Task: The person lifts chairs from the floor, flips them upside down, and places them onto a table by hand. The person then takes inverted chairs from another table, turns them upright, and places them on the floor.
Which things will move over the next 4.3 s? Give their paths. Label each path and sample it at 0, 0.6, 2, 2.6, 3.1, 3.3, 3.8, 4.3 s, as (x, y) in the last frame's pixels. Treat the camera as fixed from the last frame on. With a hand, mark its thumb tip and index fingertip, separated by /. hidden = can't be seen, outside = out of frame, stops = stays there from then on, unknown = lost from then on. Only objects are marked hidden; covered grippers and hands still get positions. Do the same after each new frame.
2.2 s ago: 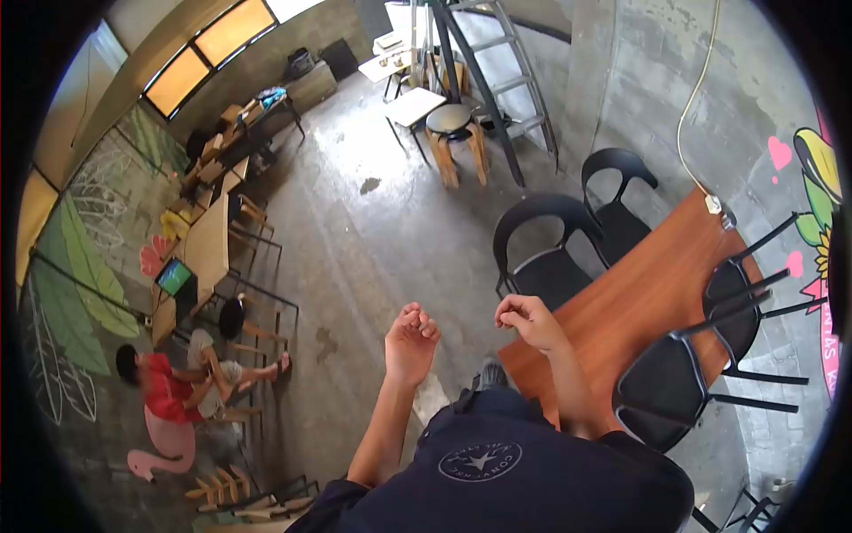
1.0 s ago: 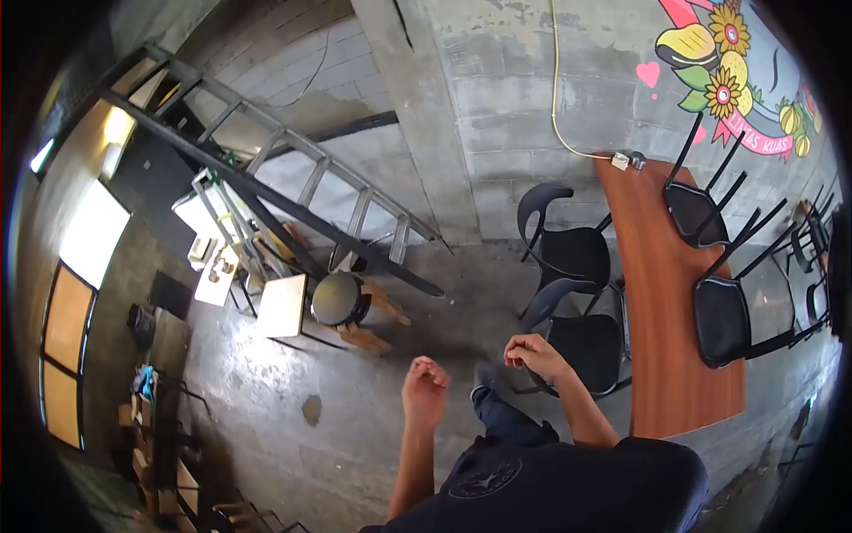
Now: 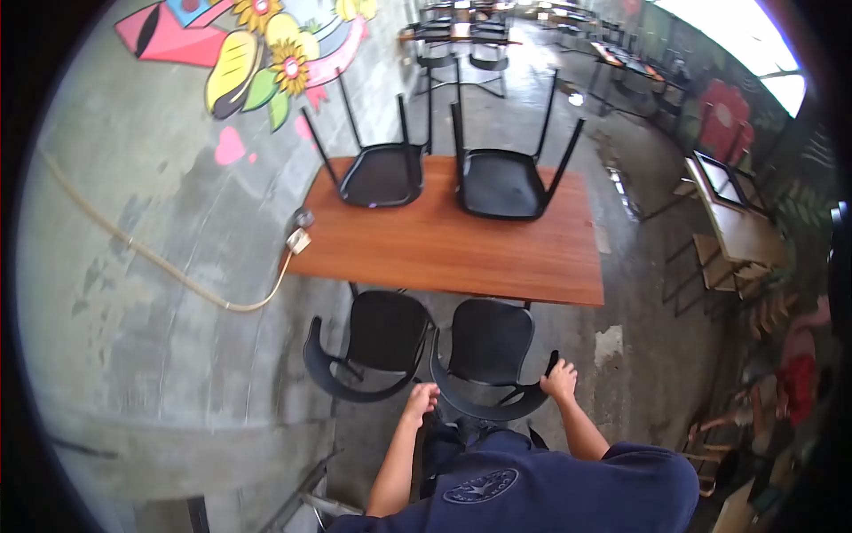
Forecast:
black plastic chair: (490, 353) (486, 356) (542, 410) (572, 437) (553, 452) (554, 461) (549, 486) (538, 479)
left hand: (434, 384)/(435, 388) (442, 383)/(433, 386) (543, 410)/(542, 407) (576, 454)/(584, 450) (476, 462)/(458, 466) (455, 450)/(459, 451) (474, 488)/(470, 497) outside
right hand: (543, 378)/(562, 364) (526, 409)/(526, 417) (603, 454)/(604, 456) (573, 488)/(573, 476) (581, 513)/(579, 509) (585, 528)/(582, 525) (621, 526)/(628, 520) (521, 529)/(527, 522)

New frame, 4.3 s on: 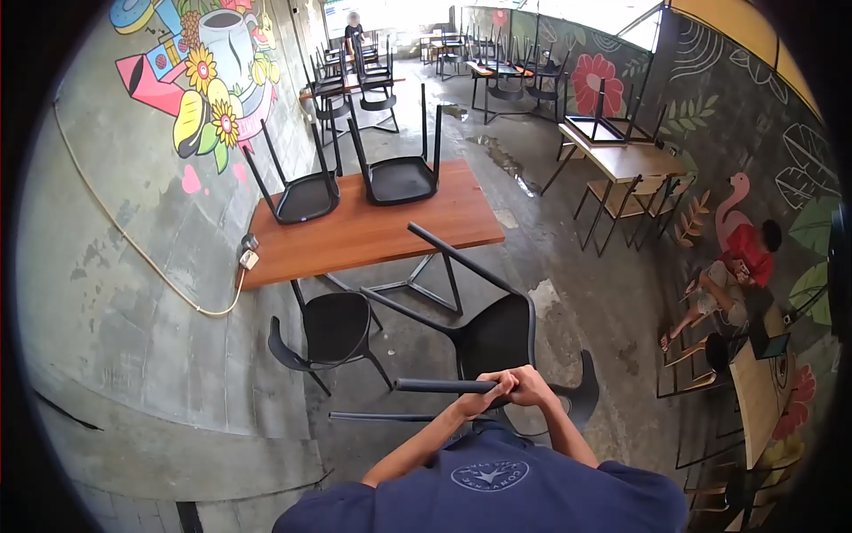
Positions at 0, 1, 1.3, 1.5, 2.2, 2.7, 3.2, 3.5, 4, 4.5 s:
black plastic chair: (493, 346) (512, 287) (496, 250) (478, 235) (434, 241) (426, 232) stops
left hand: (510, 382)/(503, 392) (426, 295)/(423, 291) (424, 248)/(420, 266) (418, 238)/(413, 255) (398, 232)/(394, 246) (393, 241)/(388, 253) (388, 237)/(386, 247) (382, 274)/(368, 273) (338, 359)/(334, 354) (281, 374)/(278, 374)
right hand: (503, 397)/(504, 387) (551, 281)/(560, 289) (546, 241)/(554, 246) (533, 217)/(537, 222) (499, 234)/(501, 237) (480, 238)/(482, 239) (477, 236)/(476, 236) (481, 266)/(491, 264) (369, 345)/(378, 354) (362, 355)/(366, 363)

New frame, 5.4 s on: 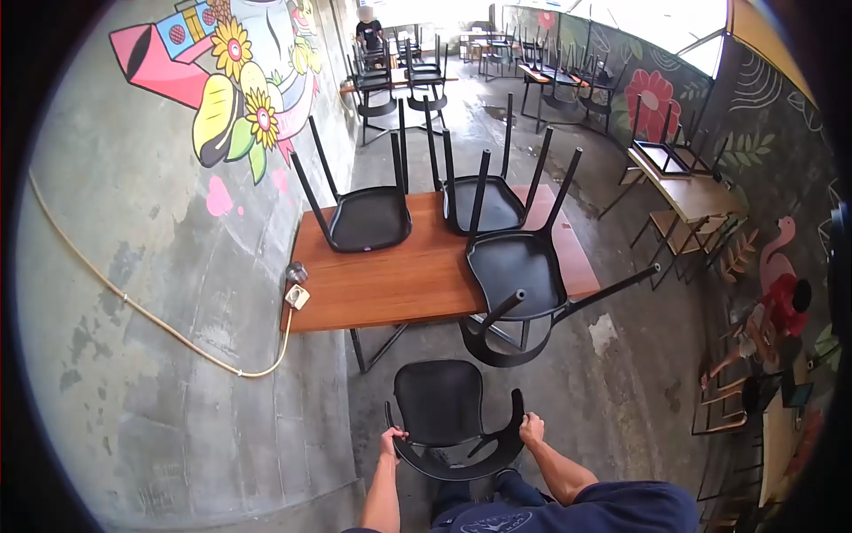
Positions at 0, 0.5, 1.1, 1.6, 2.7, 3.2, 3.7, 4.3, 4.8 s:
black plastic chair: (443, 413) (442, 412) (440, 419) (454, 421) (405, 407) (395, 369) (388, 339) (376, 309) (368, 304)
left hand: (398, 429)/(398, 428) (414, 426)/(431, 424) (446, 447)/(441, 447) (358, 494)/(378, 501) (473, 438)/(463, 438) (482, 404)/(480, 398) (465, 376)/(457, 378) (429, 363)/(423, 347) (429, 395)/(426, 384)
right hand: (524, 414)/(525, 414) (539, 404)/(545, 399) (496, 447)/(496, 449) (558, 417)/(557, 418) (404, 497)/(422, 491) (451, 430)/(466, 434) (446, 362)/(455, 382) (421, 318)/(428, 328) (409, 295)/(416, 316)

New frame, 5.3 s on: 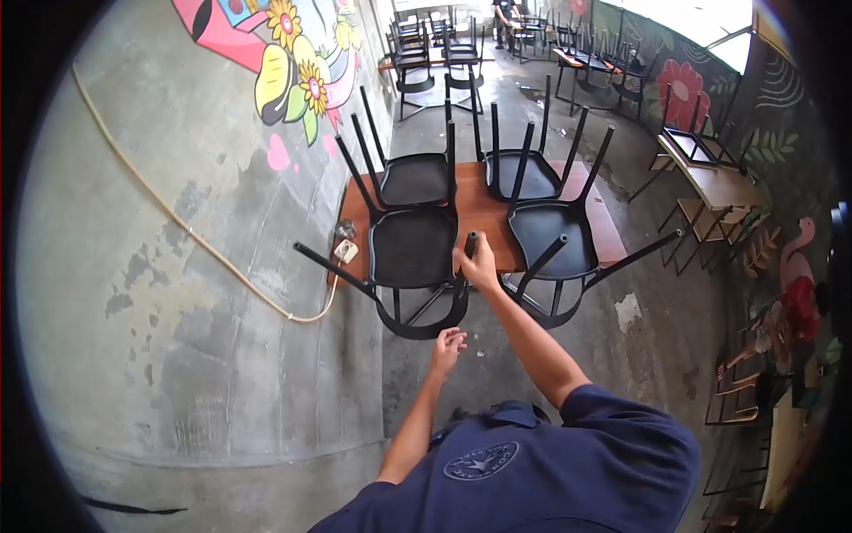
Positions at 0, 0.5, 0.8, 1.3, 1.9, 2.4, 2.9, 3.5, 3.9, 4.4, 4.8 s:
left hand: (460, 336)/(459, 329) (553, 347)/(559, 351) (638, 319)/(645, 326) (690, 286)/(697, 291) (690, 211)/(694, 212) (654, 185)/(657, 185) (671, 140)/(674, 141) (643, 106)/(646, 107) (624, 91)/(627, 92) (618, 70)/(621, 71) (644, 83)/(646, 84)
right hand: (459, 250)/(470, 241) (577, 384)/(573, 385) (654, 379)/(649, 379) (705, 345)/(702, 343) (717, 270)/(714, 269) (692, 202)/(690, 202) (696, 157)/(695, 157) (672, 129)/(671, 129) (651, 109)/(650, 110) (635, 83)/(634, 84) (651, 89)/(650, 89)

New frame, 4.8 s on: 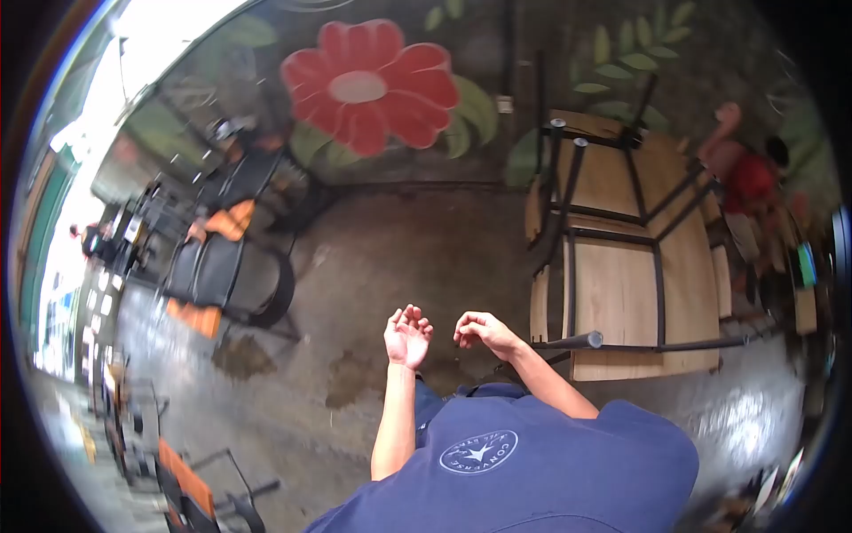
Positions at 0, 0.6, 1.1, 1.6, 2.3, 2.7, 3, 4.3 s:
wooden chair with black metal frame: (599, 180) (599, 180) (599, 180) (599, 180) (585, 175) (576, 170) (575, 173) (560, 175)
left hand: (400, 311)/(410, 308) (401, 143)/(408, 145) (435, 132)/(439, 133) (490, 85)/(495, 88) (559, 77)/(552, 77) (547, 78)/(537, 77) (545, 78)/(535, 78) (516, 81)/(514, 80)
right hand: (463, 329)/(459, 332) (466, 198)/(462, 199) (474, 173)/(471, 174) (501, 130)/(498, 131) (494, 154)/(492, 154) (487, 146)/(486, 145) (493, 149)/(493, 150) (527, 139)/(514, 142)

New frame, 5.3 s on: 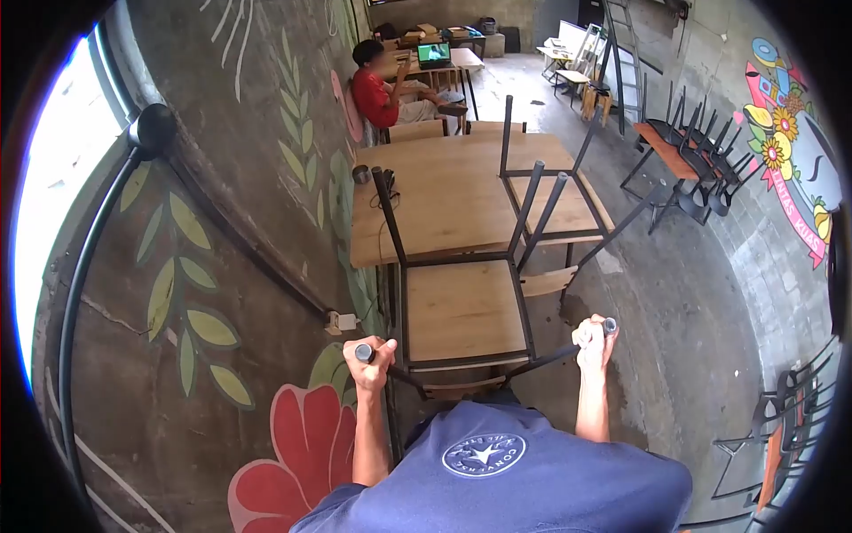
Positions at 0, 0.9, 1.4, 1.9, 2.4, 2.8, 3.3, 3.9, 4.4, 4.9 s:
wooden chair with black metal frame: (462, 313) (486, 387) (535, 435) (563, 450) (589, 451) (610, 443) (608, 432) (623, 425) (616, 424) (604, 421)
left hand: (390, 341)/(381, 362) (435, 443)/(421, 466) (527, 507)/(507, 532) (592, 513)/(578, 528) (616, 527)/(602, 522) (632, 529)/(639, 502) (479, 444)/(477, 439) (437, 420)/(461, 415) (551, 467)/(544, 459) (616, 489)/(606, 479)
right hand: (591, 320)/(596, 337) (626, 392)/(628, 406) (706, 438)/(688, 445) (558, 521)/(548, 497) (558, 520)/(549, 521) (586, 499)/(586, 497) (648, 473)/(649, 473) (720, 472)/(713, 477) (710, 436)/(707, 445) (652, 476)/(650, 478)

